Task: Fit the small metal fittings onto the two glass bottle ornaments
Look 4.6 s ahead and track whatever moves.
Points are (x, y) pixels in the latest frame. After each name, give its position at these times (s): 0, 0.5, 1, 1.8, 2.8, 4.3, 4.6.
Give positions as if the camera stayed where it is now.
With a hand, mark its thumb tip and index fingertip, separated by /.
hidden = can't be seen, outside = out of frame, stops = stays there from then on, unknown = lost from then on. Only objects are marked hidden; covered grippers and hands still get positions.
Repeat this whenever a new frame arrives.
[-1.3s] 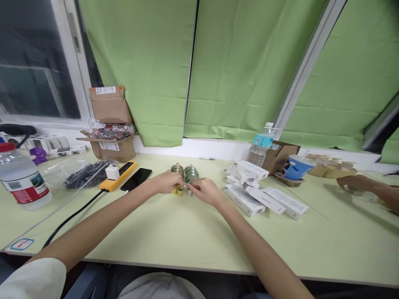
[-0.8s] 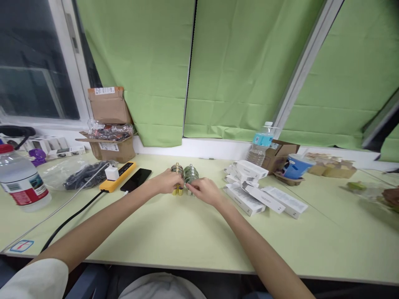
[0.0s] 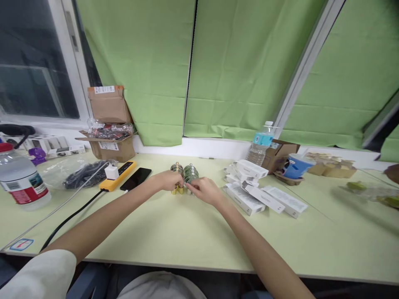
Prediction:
bunch of gold metal caps: (178, 190) (176, 191) (176, 188) (174, 191) (175, 181) (179, 187) (182, 191)
left hand: (173, 186)/(179, 191) (175, 186)/(179, 192) (172, 184)/(177, 189) (167, 191)/(174, 193) (174, 180)/(176, 178) (181, 185)/(184, 183) (182, 187)/(189, 190)
right hand: (188, 185)/(197, 194) (188, 185)/(196, 194) (189, 184)/(198, 193) (188, 185)/(197, 194) (189, 183)/(199, 193) (180, 192)/(177, 172) (182, 192)/(179, 172)

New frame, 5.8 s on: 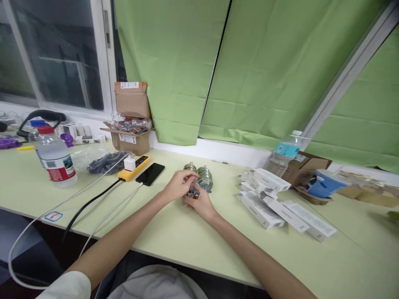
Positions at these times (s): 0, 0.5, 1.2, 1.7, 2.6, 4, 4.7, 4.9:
bunch of gold metal caps: (193, 193) (193, 192) (185, 189) (180, 187) (218, 199) (189, 189) (187, 187) (184, 187)
tiny gold fittings: hidden hidden hidden hidden hidden (171, 182) (164, 184) (164, 184)
left hand: (197, 179)/(201, 179) (187, 175)/(197, 183) (177, 174)/(188, 176) unknown
right hand: (185, 197)/(186, 192) (194, 197)/(187, 189) (181, 184)/(180, 182) (187, 187)/(182, 182) (212, 203)/(212, 198) (182, 190)/(183, 186) stops

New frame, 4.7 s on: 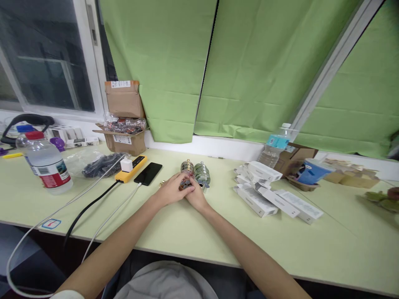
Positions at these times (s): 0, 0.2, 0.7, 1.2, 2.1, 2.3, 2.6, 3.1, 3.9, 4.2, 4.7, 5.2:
left hand: (193, 189)/(192, 181) (190, 188)/(190, 181) (186, 181)/(188, 183) (188, 193)/(188, 182) (178, 188)/(181, 186) (177, 185)/(180, 187) (182, 191)/(185, 183) (189, 193)/(187, 187) (179, 188)/(180, 184) (181, 189)/(182, 185) (185, 196)/(183, 184) (186, 197)/(187, 186)
right hand: (181, 187)/(180, 180) (179, 187)/(180, 182) (179, 187)/(181, 185) (191, 184)/(189, 187) (190, 192)/(186, 186) (188, 194)/(185, 183) (195, 188)/(187, 183) (190, 189)/(185, 186) (189, 187)/(182, 188) (188, 185)/(183, 185) (188, 187)/(184, 189) (184, 188)/(181, 181)

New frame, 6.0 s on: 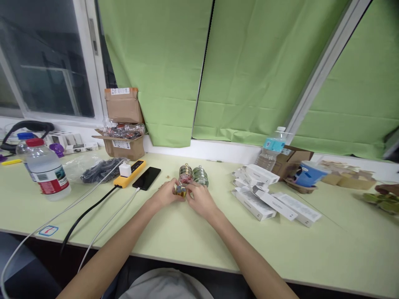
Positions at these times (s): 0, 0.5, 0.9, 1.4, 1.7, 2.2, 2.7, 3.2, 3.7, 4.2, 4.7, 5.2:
left hand: (184, 200)/(181, 189) (182, 194)/(184, 185) (185, 194)/(184, 185) (173, 180)/(172, 179) (173, 185)/(174, 177) (173, 185)/(174, 179) (168, 182)/(171, 182) stops
right hand: (189, 192)/(184, 192) (187, 194)/(185, 187) (191, 189)/(187, 183) (197, 183)/(201, 186) (196, 186)/(202, 187) (195, 188)/(201, 185) (194, 186)/(199, 185) (193, 188)/(195, 184) (193, 189)/(194, 185) (192, 190)/(192, 182) (193, 189)/(194, 186) (193, 190)/(194, 185)

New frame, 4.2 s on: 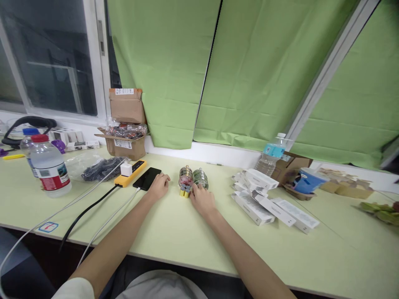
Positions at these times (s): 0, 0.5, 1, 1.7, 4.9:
left hand: (166, 183)/(170, 183) (166, 183)/(170, 183) (166, 183)/(170, 183) (166, 183)/(170, 183) (210, 191)/(205, 190)
right hand: (192, 192)/(192, 184) (193, 191)/(194, 188) (193, 192)/(194, 187) (194, 191)/(193, 189) (201, 186)/(201, 185)

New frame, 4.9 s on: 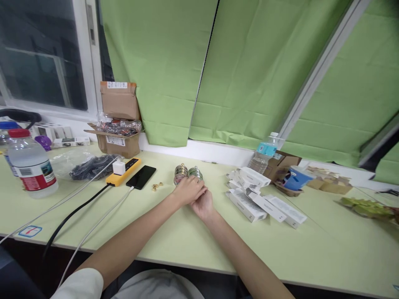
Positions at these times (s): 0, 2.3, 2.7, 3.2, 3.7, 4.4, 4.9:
left hand: (206, 189)/(201, 188) (199, 201)/(205, 196) (197, 200)/(200, 198) (197, 198)/(202, 193) (199, 184)/(198, 181) (201, 188)/(200, 195) (201, 192)/(198, 197)
right hand: (197, 184)/(197, 183) (199, 184)/(199, 186) (198, 185)/(198, 186) (197, 184)/(200, 185) (198, 182)/(201, 184) (210, 182)/(209, 191) (200, 200)/(203, 197)

